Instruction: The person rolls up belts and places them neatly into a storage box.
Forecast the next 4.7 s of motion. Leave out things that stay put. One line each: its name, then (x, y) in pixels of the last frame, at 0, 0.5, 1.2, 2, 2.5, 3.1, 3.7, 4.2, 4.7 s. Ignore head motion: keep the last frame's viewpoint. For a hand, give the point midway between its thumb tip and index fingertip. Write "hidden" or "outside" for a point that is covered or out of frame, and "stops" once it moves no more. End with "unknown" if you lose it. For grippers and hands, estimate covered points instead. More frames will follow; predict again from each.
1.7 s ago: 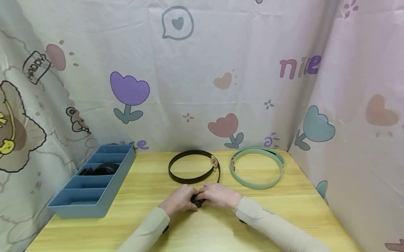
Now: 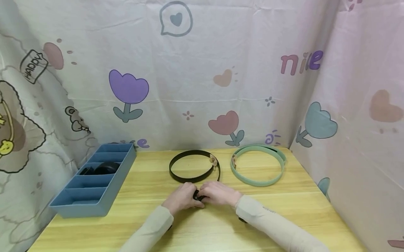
black belt with gold buckle: (198, 179) (198, 180) (199, 181) (199, 194) (200, 196) (201, 195) (202, 195) stops
left hand: (196, 206) (197, 205) (198, 205) (197, 206) (198, 206) (199, 206) (199, 204) (201, 203) (200, 191)
right hand: (195, 204) (196, 204) (196, 204) (199, 205) (198, 203) (199, 205) (199, 202) (201, 203) (203, 201)

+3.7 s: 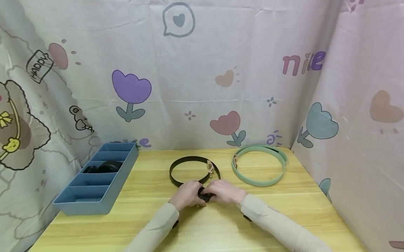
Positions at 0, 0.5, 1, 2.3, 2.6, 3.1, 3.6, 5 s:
black belt with gold buckle: (203, 194) (204, 194) (206, 193) (211, 188) (210, 188) (209, 191) stops
left hand: (200, 203) (202, 202) (201, 190) (170, 178) (199, 189) (204, 203) stops
right hand: (200, 201) (202, 202) (204, 200) (209, 199) (209, 200) stops

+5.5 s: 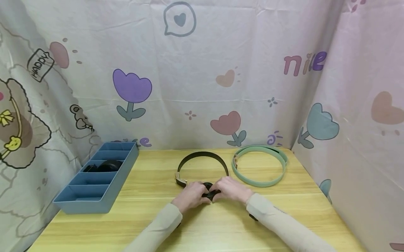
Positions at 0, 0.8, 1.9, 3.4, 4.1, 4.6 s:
left hand: (205, 203) (180, 184) (201, 203) stops

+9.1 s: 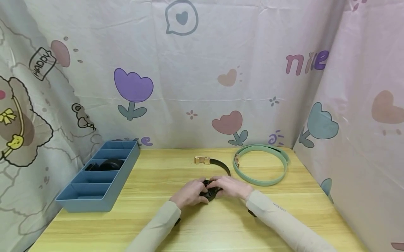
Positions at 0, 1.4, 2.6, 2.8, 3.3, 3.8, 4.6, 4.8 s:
left hand: (205, 201) (208, 201) (206, 203) (207, 203) (208, 196) (204, 183) (204, 191) (206, 188)

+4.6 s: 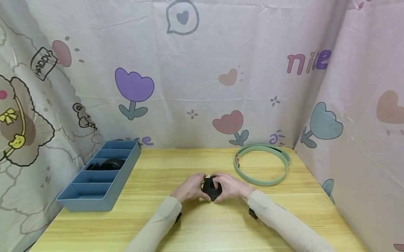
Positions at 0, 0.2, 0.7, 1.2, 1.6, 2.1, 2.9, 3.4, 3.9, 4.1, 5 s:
black belt with gold buckle: (211, 188) (212, 188) (207, 181) (204, 177) (196, 175) (180, 178) (133, 171) (107, 164) (107, 173) (105, 174) (103, 178)
left hand: (205, 191) (207, 188) (205, 183) (205, 180) (199, 179) (180, 180) (131, 169) (105, 163) (100, 170) (100, 170) (95, 168)
right hand: (213, 200) (212, 199) (205, 187) (198, 180) (196, 174) (220, 175) (243, 180) (245, 182) stops

